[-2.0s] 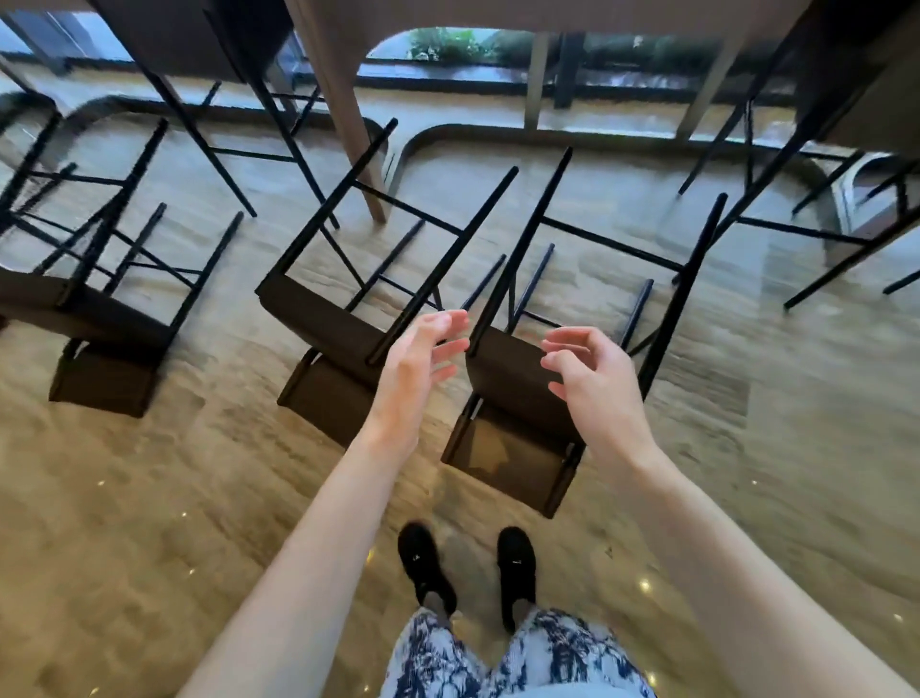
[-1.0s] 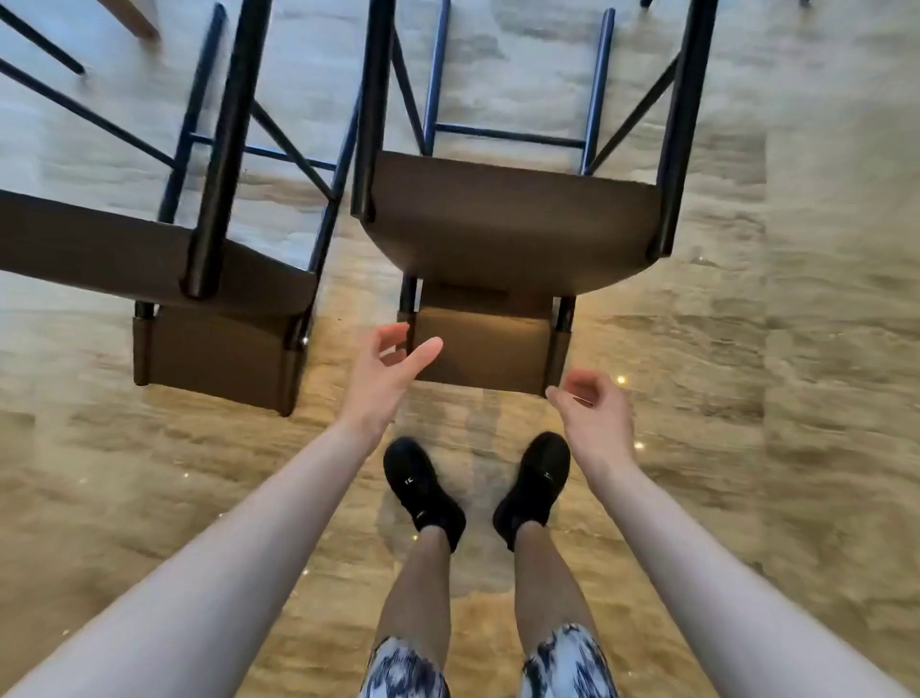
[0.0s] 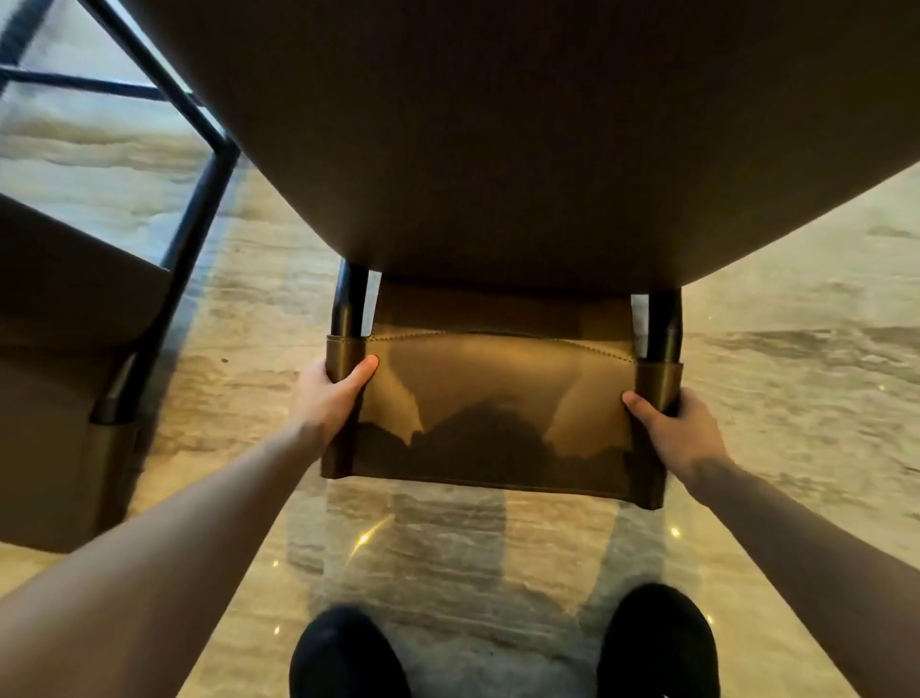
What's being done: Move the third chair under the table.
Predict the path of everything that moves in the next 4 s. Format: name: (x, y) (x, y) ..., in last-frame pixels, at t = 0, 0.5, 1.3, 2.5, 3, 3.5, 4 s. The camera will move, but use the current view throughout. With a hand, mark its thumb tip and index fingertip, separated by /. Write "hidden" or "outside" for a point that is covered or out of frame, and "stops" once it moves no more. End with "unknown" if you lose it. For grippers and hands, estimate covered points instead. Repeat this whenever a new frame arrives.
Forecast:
brown bar chair with black legs: (510, 202) (574, 64) hidden hidden hidden hidden hidden
left hand: (372, 360)/(364, 369) (343, 333)/(327, 349) unknown
right hand: (626, 389)/(646, 394) (673, 374)/(693, 386) unknown

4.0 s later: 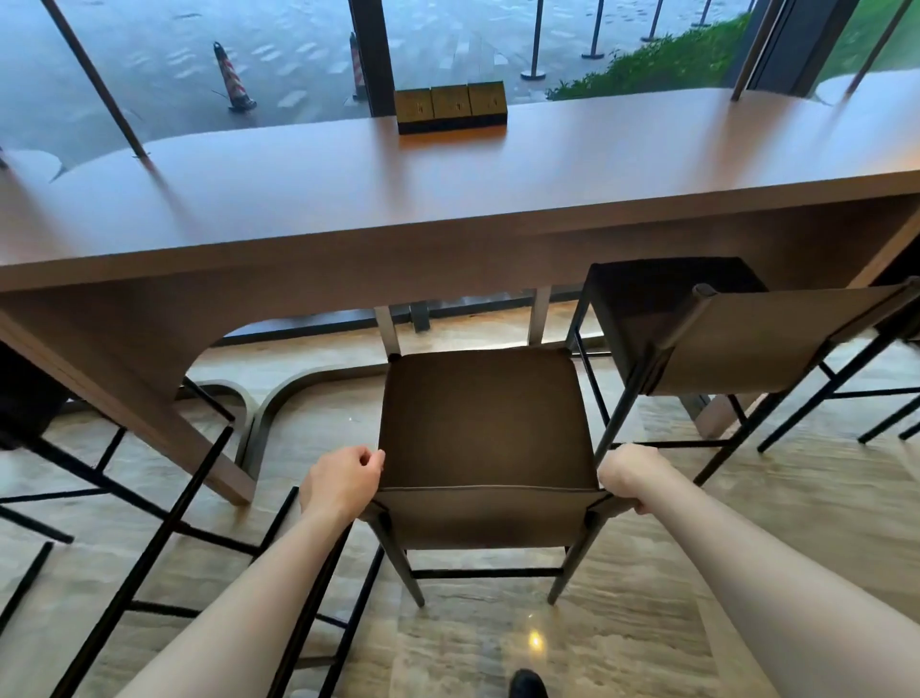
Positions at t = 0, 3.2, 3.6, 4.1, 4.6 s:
brown bar chair with black legs: (486, 453) (492, 356) (490, 359) stops
left hand: (378, 448)/(376, 473) (417, 339)/(420, 340) (419, 346)/(418, 348) (419, 358)/(415, 360) (422, 354)/(415, 365)
right hand: (620, 473)/(621, 473) (570, 330)/(571, 343) (567, 334)/(571, 348) (568, 344)/(572, 355) (566, 345)/(573, 361)

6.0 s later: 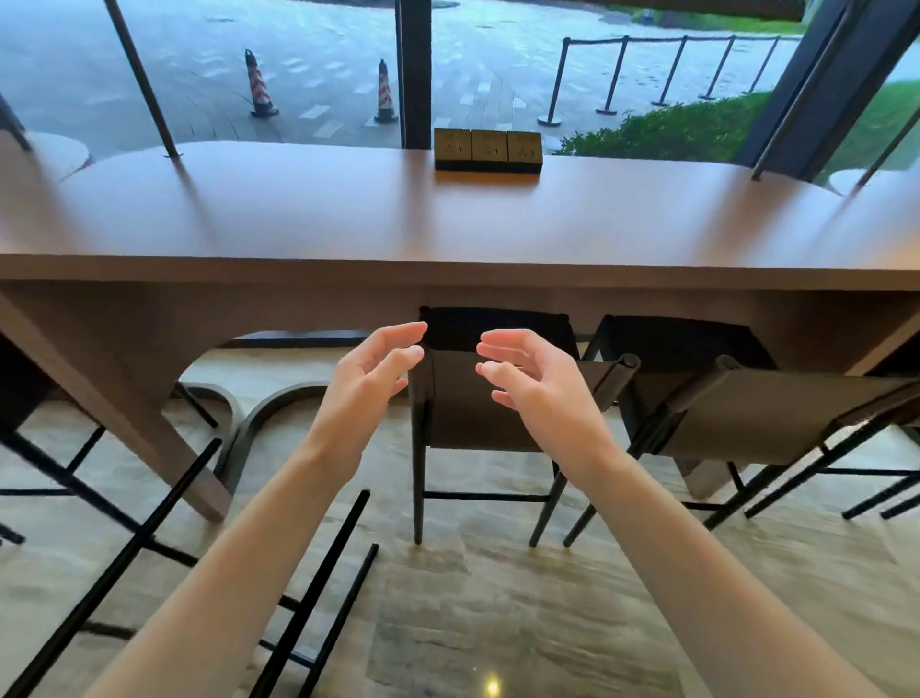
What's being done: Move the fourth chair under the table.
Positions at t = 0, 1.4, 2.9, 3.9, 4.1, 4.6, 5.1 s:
brown bar chair with black legs: (180, 576) (180, 576) (180, 576) (180, 576) (180, 576) (180, 576) outside

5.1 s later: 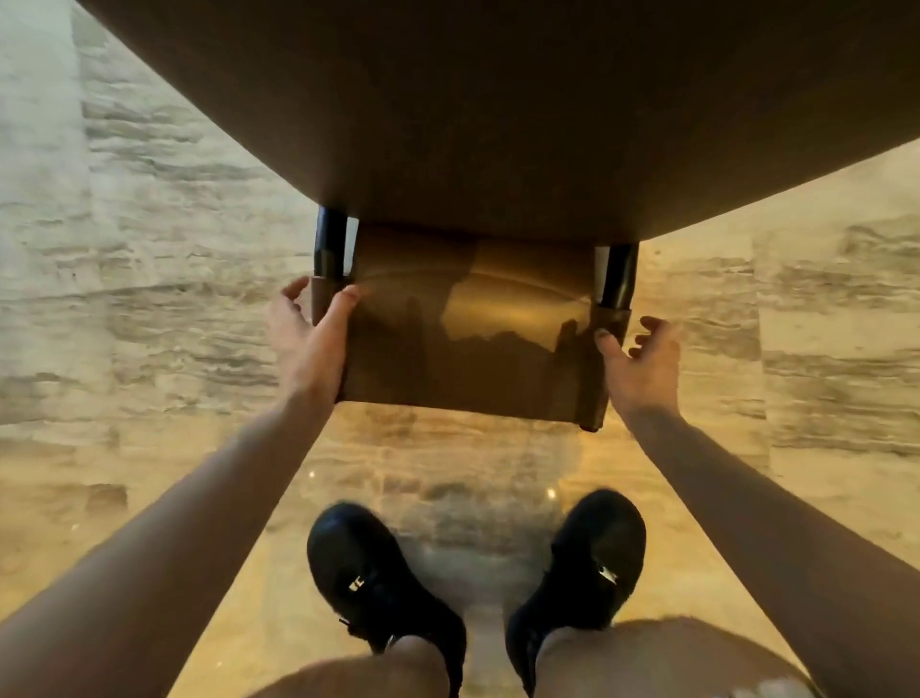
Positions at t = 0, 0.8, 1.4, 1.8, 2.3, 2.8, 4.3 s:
brown bar chair with black legs: (482, 158) (490, 143) outside hidden hidden hidden hidden
left hand: (350, 292)/(318, 287) (345, 293)/(343, 316) (290, 256)/(263, 296) unknown
right hand: (599, 333)/(634, 323) (590, 336)/(598, 341) (837, 298)/(804, 342) unknown

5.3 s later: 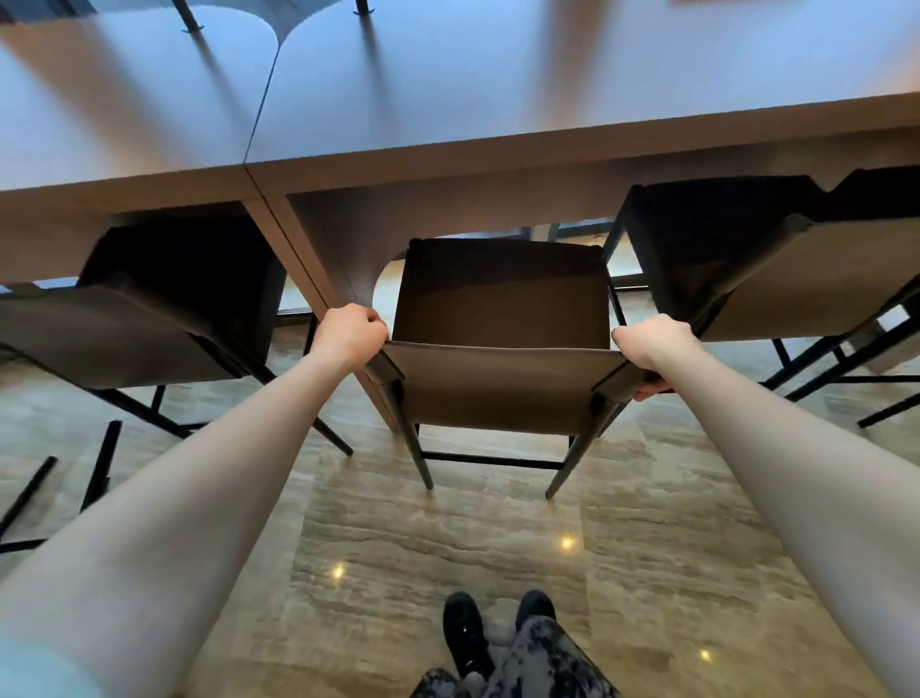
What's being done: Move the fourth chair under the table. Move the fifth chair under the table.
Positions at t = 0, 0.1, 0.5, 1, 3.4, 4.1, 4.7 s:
brown bar chair with black legs: (500, 331) (500, 332) (505, 327) (504, 326) (504, 291) stops
left hand: (374, 322)/(382, 338) (374, 320)/(382, 337) (390, 339)/(382, 351) (410, 356)/(395, 386) (417, 289)/(409, 306) (435, 212)/(450, 211) (261, 328)/(276, 285)
right hand: (621, 339)/(632, 359) (622, 337)/(634, 357) (613, 365)/(621, 385) (589, 368)/(591, 398) (595, 298)/(600, 318) (520, 200)/(507, 202) (352, 324)/(326, 284)

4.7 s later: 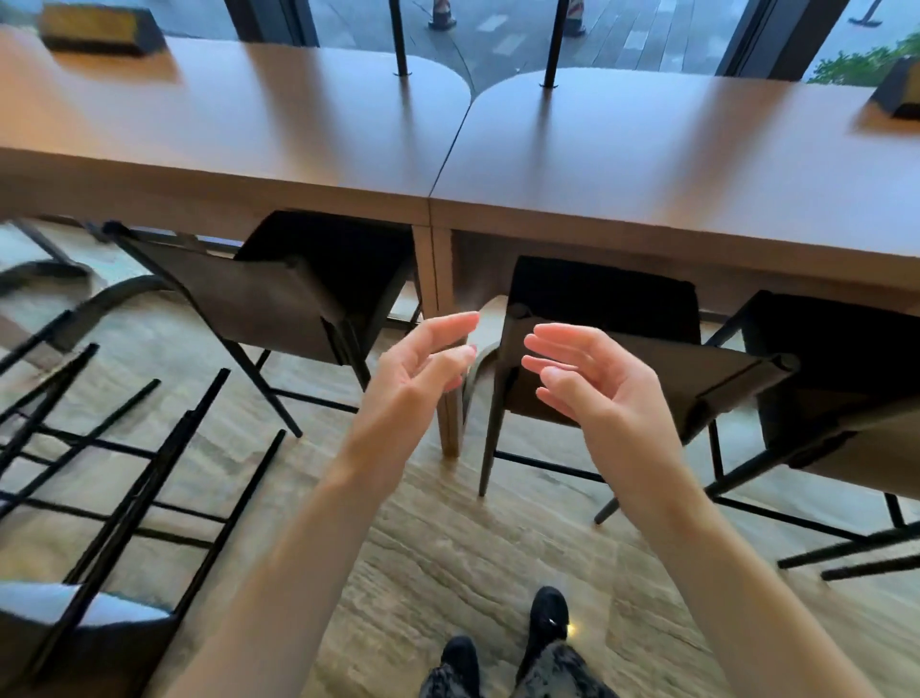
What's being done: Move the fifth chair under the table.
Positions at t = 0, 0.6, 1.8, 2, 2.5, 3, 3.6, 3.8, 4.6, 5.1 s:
left hand: (465, 353)/(476, 319) outside/(93, 592) unknown
right hand: (538, 372)/(530, 333) (299, 640)/(302, 520) unknown

